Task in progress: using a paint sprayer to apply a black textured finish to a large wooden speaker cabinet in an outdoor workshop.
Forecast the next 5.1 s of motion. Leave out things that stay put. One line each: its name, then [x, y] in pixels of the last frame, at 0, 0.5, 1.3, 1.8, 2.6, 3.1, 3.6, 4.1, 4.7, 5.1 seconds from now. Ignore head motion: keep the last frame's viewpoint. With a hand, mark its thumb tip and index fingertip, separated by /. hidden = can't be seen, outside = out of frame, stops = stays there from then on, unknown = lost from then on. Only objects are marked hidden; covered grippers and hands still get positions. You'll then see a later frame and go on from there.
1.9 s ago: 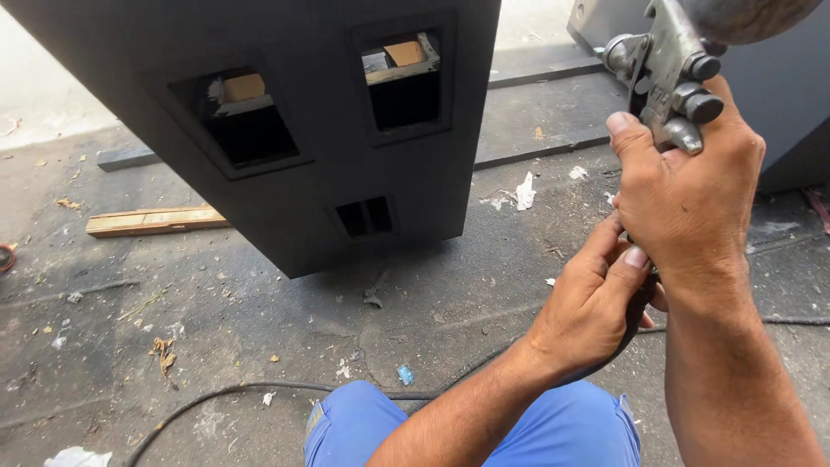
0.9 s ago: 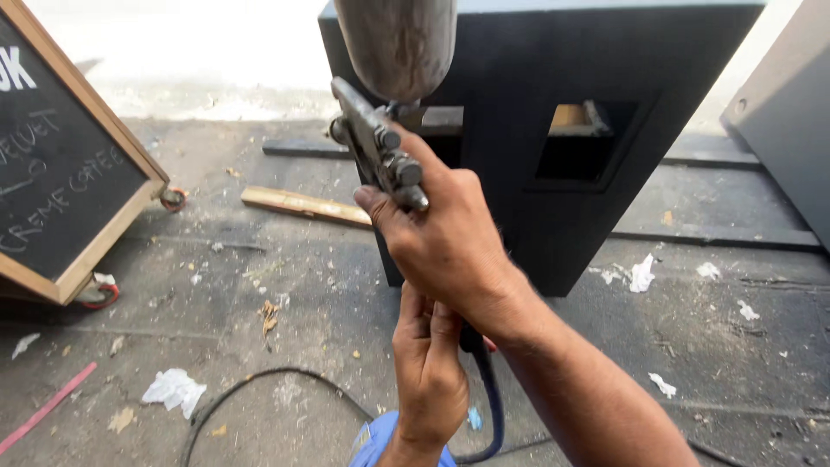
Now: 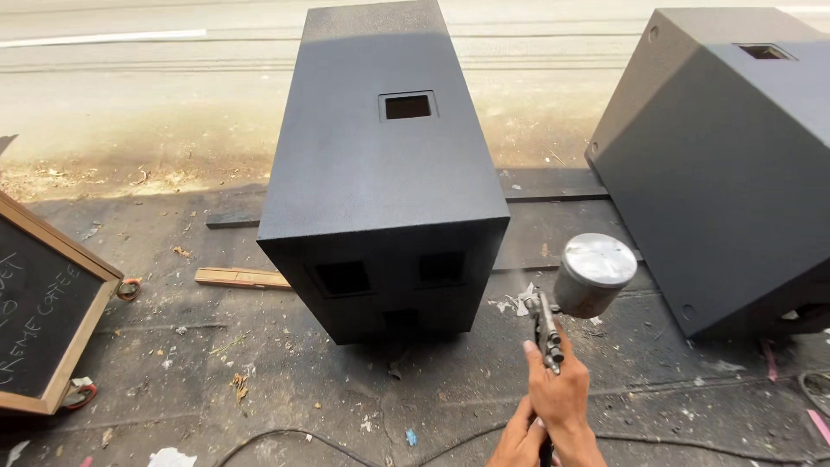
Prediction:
metal paint spray gun with cup: [565, 301] [539, 255] [333, 249] [607, 273] [691, 243] [617, 194] [555, 189] [550, 189] [536, 193] [545, 187]
black air hose: [324, 441] [359, 460] [280, 405] [493, 416] [498, 390] [517, 357] [536, 324] [555, 291] [562, 263] [566, 258]
left hand: [545, 413]/[553, 394] [529, 384]/[541, 380] [367, 385]/[380, 380] [608, 377]/[598, 355] [635, 454]/[612, 446] unknown
right hand: [530, 349]/[547, 320] [504, 302]/[517, 286] [317, 312]/[329, 270] [578, 311]/[584, 314] [673, 276]/[664, 281] [634, 231]/[622, 221] [567, 222]/[555, 209] [563, 217]/[550, 203] [556, 213]/[541, 200] [559, 208]/[547, 194]

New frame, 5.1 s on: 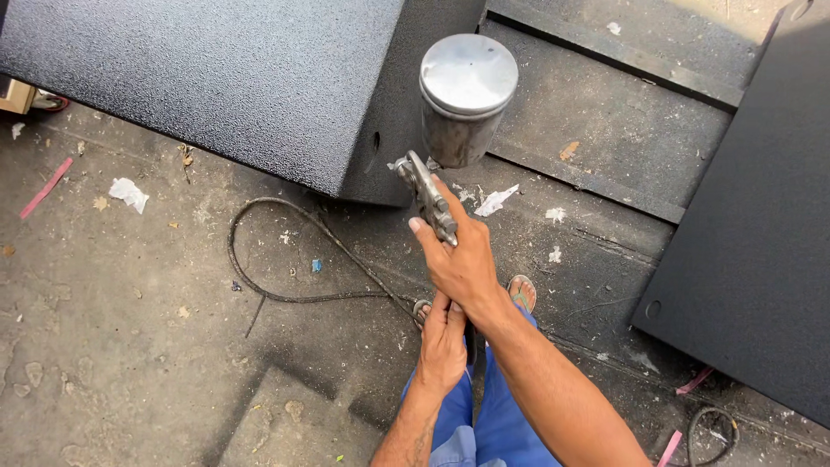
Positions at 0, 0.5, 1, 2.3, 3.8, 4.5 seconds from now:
metal paint spray gun with cup: [444, 158] [447, 160] [484, 206] [450, 200] hidden hidden
black air hose: [386, 291] [382, 295] [403, 272] [404, 274] [438, 375] [561, 199]
left hand: [459, 299]/[465, 270] [460, 300]/[470, 276] [490, 288]/[490, 276] [463, 264]/[463, 258] [419, 370]/[412, 364] [588, 186]/[592, 197]
right hand: [416, 222]/[430, 178] [419, 225]/[433, 186] [468, 246]/[477, 222] [444, 229]/[447, 212] unknown

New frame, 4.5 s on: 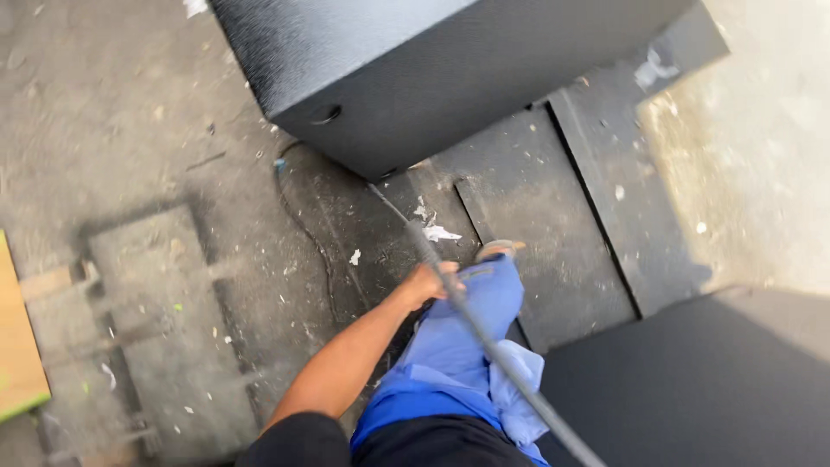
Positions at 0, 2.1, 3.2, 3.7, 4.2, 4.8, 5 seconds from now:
metal paint spray gun with cup: hidden hidden [734, 51] [725, 50] [751, 43] outside outside
black air hose: [434, 266] [686, 146] [667, 114] [652, 123] [667, 111] outside outside
left hand: [456, 273]/[455, 283] [680, 138]/[644, 144] [706, 96]/[715, 111] [691, 101]/[701, 113] [714, 93]/[723, 105] outside outside

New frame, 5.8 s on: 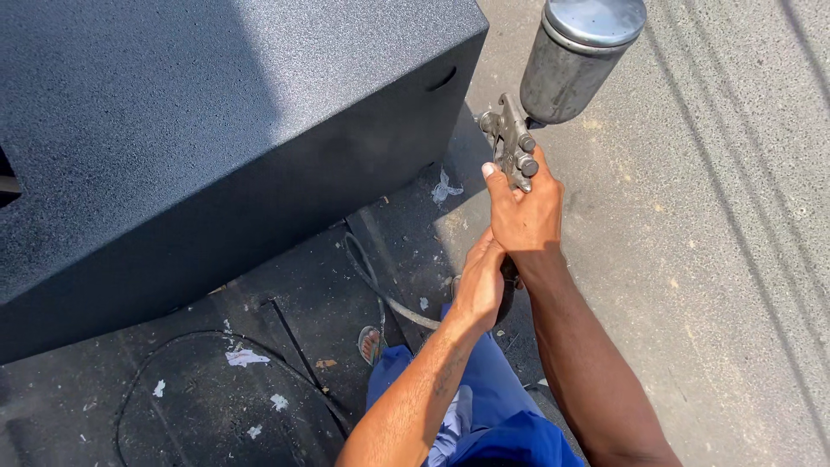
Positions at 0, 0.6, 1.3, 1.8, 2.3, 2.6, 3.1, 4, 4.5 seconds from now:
metal paint spray gun with cup: [532, 119] [577, 123] [587, 70] [282, 212] outside outside outside [707, 97] [634, 73]
black air hose: [386, 301] [399, 302] [426, 315] [265, 447] outside outside outside [517, 346] [518, 257]
left hand: [502, 228]/[525, 236] [545, 233]/[561, 250] [585, 196]/[597, 169] [359, 337]/[383, 311] outside/[79, 429] outside outside/[35, 445] [681, 238]/[697, 227] [638, 185]/[619, 168]
right hand: [492, 170]/[503, 151] [535, 173]/[547, 158] [553, 135]/[565, 128] [289, 288]/[295, 267] outside outside outside [644, 169]/[654, 155] [609, 112]/[612, 118]

